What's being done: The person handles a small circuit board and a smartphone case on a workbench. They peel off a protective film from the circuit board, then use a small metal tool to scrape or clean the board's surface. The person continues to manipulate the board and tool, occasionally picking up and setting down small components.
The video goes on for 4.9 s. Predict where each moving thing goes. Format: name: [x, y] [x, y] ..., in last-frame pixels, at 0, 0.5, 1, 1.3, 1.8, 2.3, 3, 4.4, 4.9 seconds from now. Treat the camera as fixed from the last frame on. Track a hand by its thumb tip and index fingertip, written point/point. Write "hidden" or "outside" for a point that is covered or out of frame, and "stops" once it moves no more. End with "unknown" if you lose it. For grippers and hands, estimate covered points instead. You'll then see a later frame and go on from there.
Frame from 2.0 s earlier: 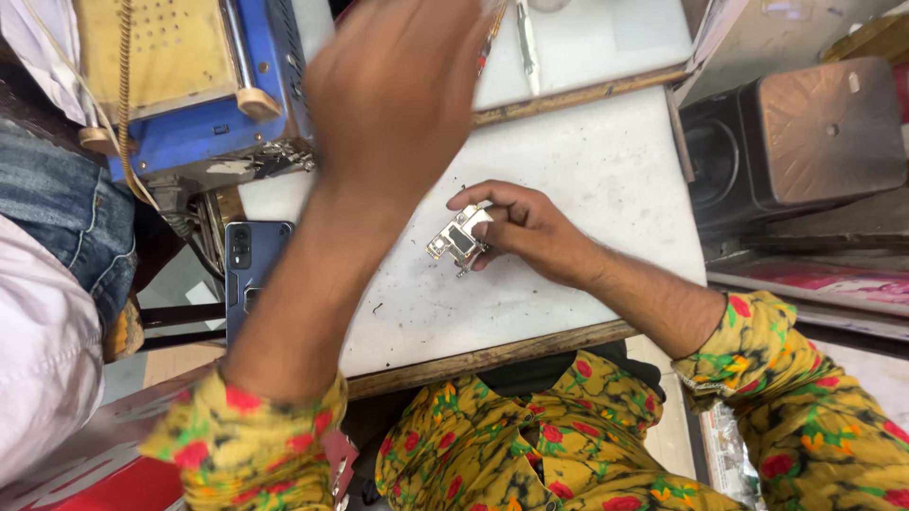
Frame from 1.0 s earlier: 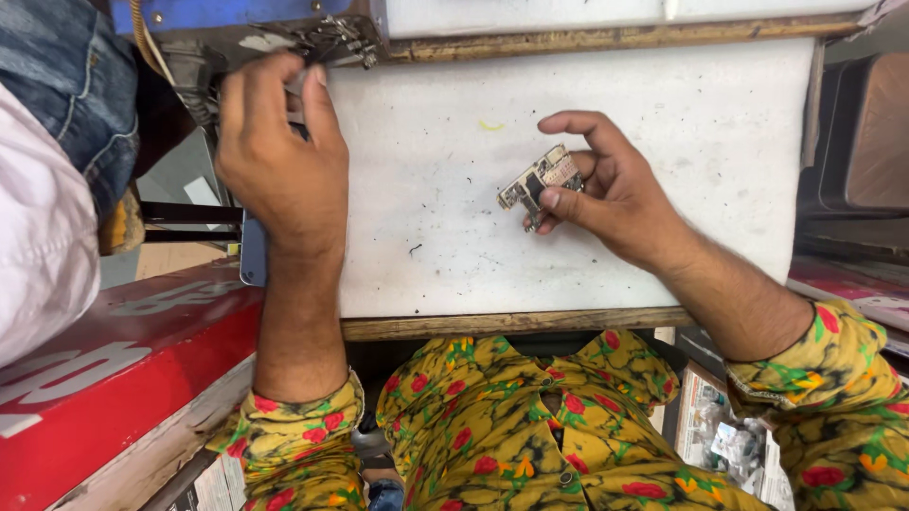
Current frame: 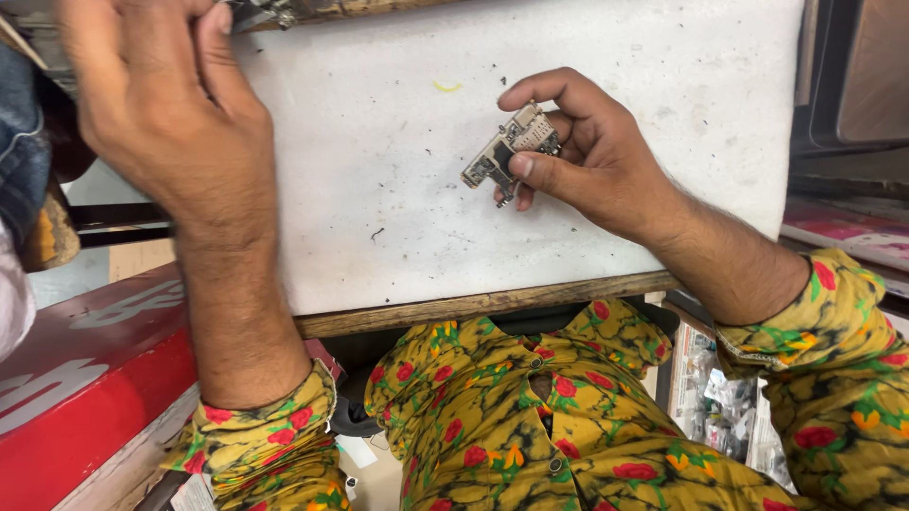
small phone circuit board: [511, 148] [516, 137] [516, 135] [515, 138] [527, 156] [523, 164] stops
small metal blade: hidden hidden [409, 142] [447, 152] [468, 156] [477, 157] [474, 151] stops
left hand: [214, 31]/[181, 1] [358, 105]/[364, 99] [403, 152]/[390, 129] [437, 159]/[437, 140] [456, 165]/[453, 150] [470, 163]/[464, 155] [467, 156]/[461, 146] [471, 154]/[462, 135] [474, 152]/[465, 149]
right hand: [519, 164]/[507, 109] [526, 151]/[516, 86] [545, 140]/[528, 92] [538, 147]/[535, 102] [529, 170]/[523, 153] [515, 174]/[508, 152] [519, 170]/[512, 153] [517, 167]/[521, 150] [514, 167]/[513, 142]

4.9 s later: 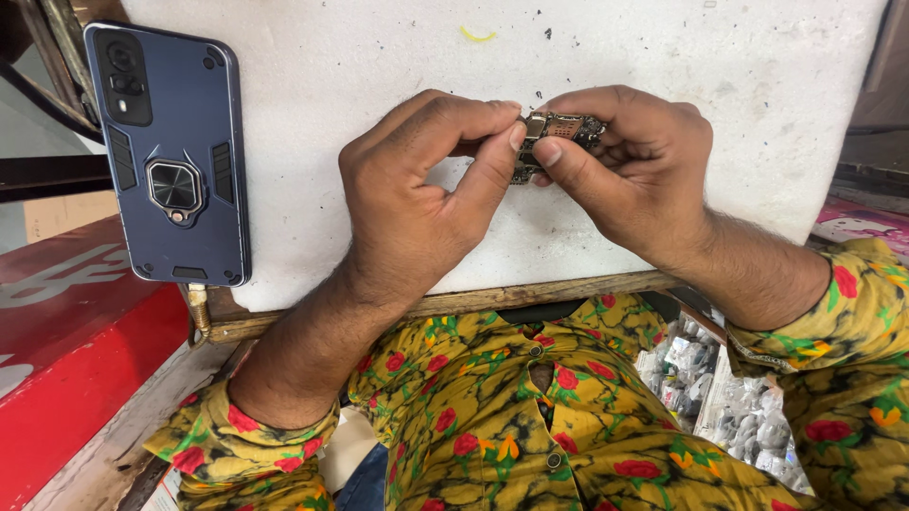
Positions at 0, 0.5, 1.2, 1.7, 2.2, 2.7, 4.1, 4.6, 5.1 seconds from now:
small phone circuit board: [555, 136] [548, 144] [549, 131] [550, 132] [542, 140] [540, 149] [606, 109] [602, 110] [603, 127]
left hand: [514, 127]/[505, 123] [509, 133]/[499, 113] [509, 124]/[513, 101] [510, 124]/[514, 105] [506, 126]/[509, 112] [511, 144]/[509, 132] [519, 138]/[517, 126] [522, 126]/[519, 110] [523, 136]/[520, 125]
right hand: [549, 144]/[548, 114] [540, 153]/[539, 126] [543, 143]/[543, 110] [540, 143]/[541, 113] [530, 148]/[533, 124] [533, 161]/[530, 141] [589, 128]/[630, 114] [595, 126]/[633, 116] [585, 137]/[633, 117]

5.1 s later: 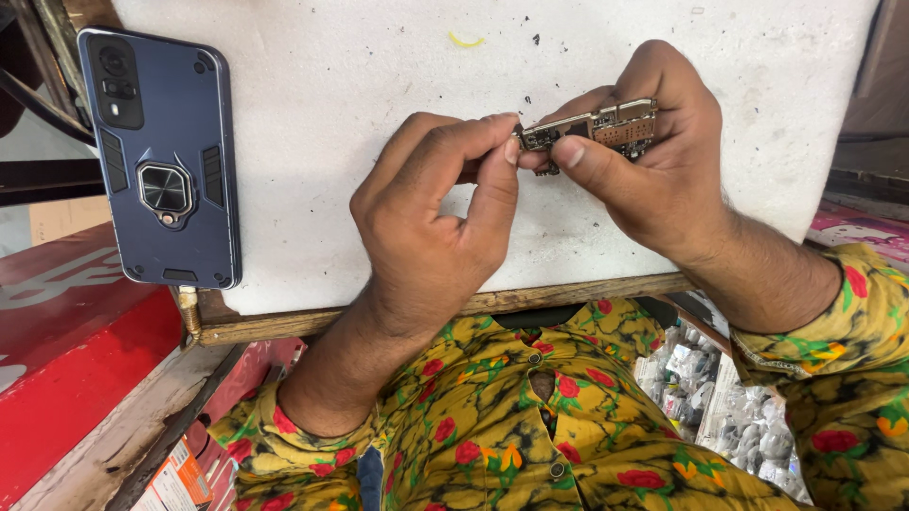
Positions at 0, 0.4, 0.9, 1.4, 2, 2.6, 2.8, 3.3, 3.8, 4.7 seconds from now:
small phone circuit board: [589, 131] [588, 141] [585, 147] [605, 130] [596, 148] [600, 152] [599, 154] [594, 158] [593, 143] [618, 149]
small metal blade: [517, 129] [521, 139] [519, 153] [527, 157] hidden hidden hidden hidden [529, 151] [550, 164]
left hand: [509, 139]/[505, 128] [511, 147]/[510, 140] [510, 162]/[513, 151] [516, 164]/[514, 152] [513, 165]/[510, 143] [516, 171]/[511, 150] [516, 164]/[514, 147] [516, 157]/[512, 159] [518, 152]/[518, 145] [540, 180]/[541, 166]
right hand: [571, 141]/[619, 121] [558, 151]/[623, 145] [556, 161]/[618, 148] [583, 152]/[631, 114] [571, 165]/[614, 130] [576, 166]/[618, 130] [571, 164]/[615, 133] [560, 167]/[612, 141] [563, 153]/[613, 123] [583, 170]/[628, 131]

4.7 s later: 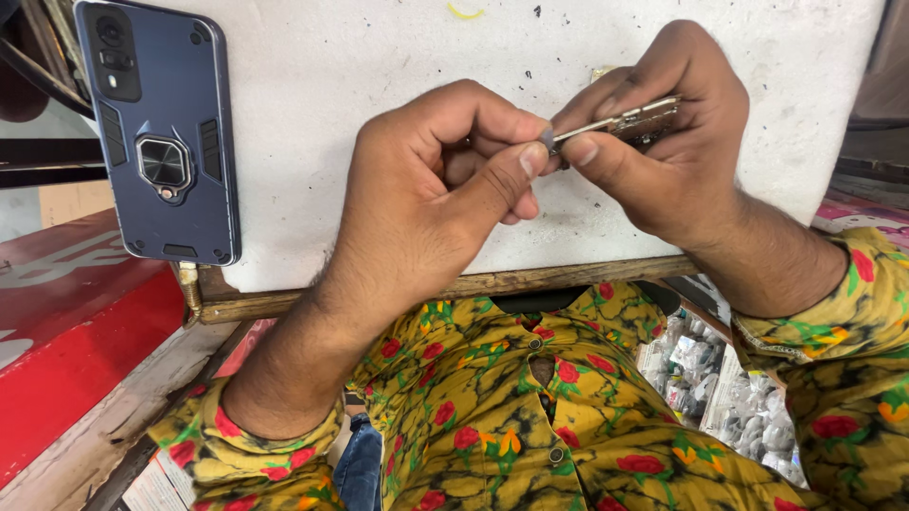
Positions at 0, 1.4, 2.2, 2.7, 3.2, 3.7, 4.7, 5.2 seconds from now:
small phone circuit board: [618, 124] [618, 130] [614, 141] [618, 140] [638, 105] [603, 107] [659, 67] [630, 91]
small metal blade: [547, 136] hidden [547, 146] [540, 156] [418, 65] hidden hidden hidden
left hand: [537, 153]/[538, 139] [536, 147]/[550, 109] [536, 146]/[541, 134] [530, 161]/[540, 148] [405, 74]/[396, 69] outside [579, 120]/[560, 101] [561, 83]/[552, 55]
right hand: [581, 145]/[628, 105] [599, 145]/[636, 103] [577, 155]/[627, 118] [573, 161]/[622, 119] [623, 129]/[651, 83] [599, 120]/[619, 92] [668, 77]/[690, 49] [603, 101]/[644, 64]

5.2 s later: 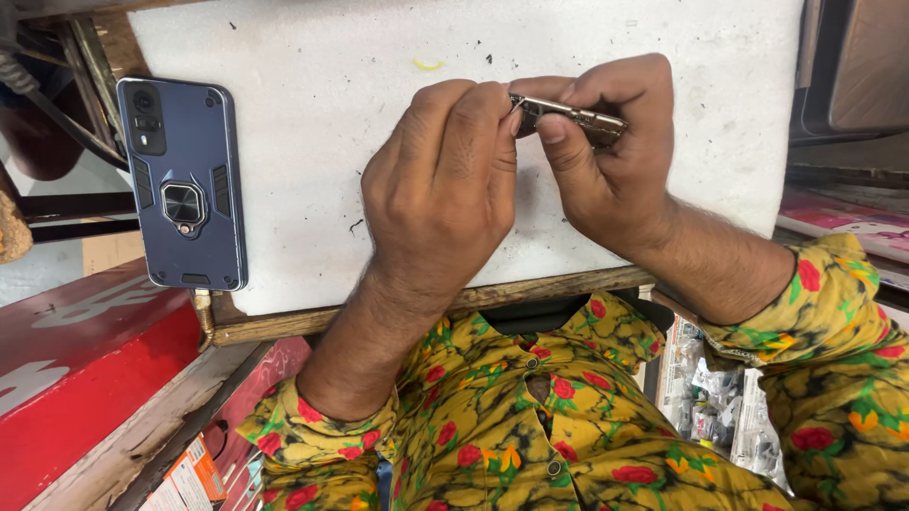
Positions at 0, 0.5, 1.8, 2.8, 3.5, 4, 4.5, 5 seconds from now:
small phone circuit board: [570, 116] [564, 129] [508, 119] [460, 149] [463, 153] [461, 162] [481, 176] [541, 102]
left hand: [509, 114]/[495, 92] [509, 123]/[497, 106] [481, 161]/[465, 151] [474, 181]/[452, 94] [477, 194]/[450, 95] [440, 191]/[432, 102] [456, 199]/[435, 103] [565, 472]/[608, 479]
right hand: [550, 127]/[582, 94] [542, 126]/[584, 106] [517, 146]/[563, 76] [495, 186]/[512, 192] [483, 191]/[507, 188] [526, 169]/[516, 104] [503, 191]/[483, 121] [552, 111]/[563, 71]

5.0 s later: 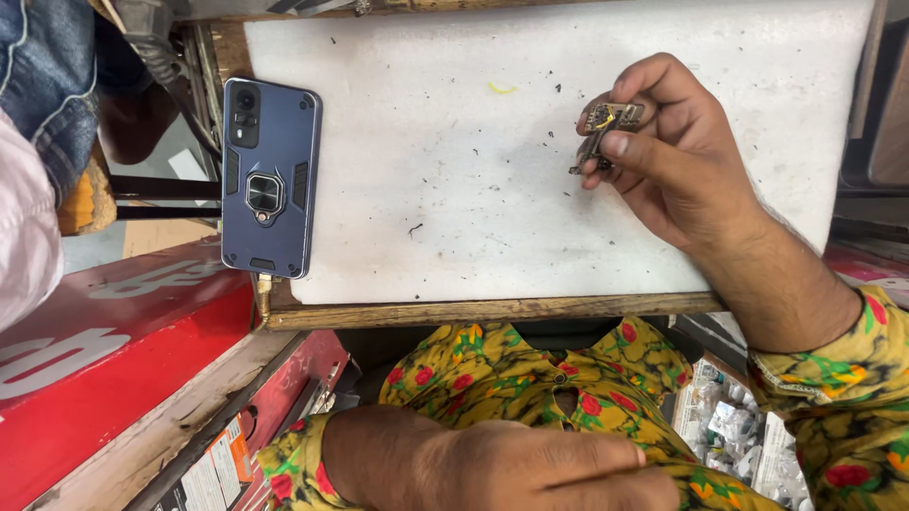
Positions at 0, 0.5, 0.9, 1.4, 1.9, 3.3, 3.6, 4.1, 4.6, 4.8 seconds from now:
small metal blade: hidden hidden hidden [511, 135] [544, 151] hidden hidden hidden hidden hidden
left hand: [605, 484]/[650, 494] [263, 33]/[251, 11] outside [505, 153]/[492, 127] [523, 171]/[514, 157] outside [267, 6]/[269, 12] outside [250, 25]/outside outside
right hand: [614, 142]/[628, 107] [607, 153]/[616, 118] [593, 157]/[588, 126] [595, 165]/[596, 133] stops

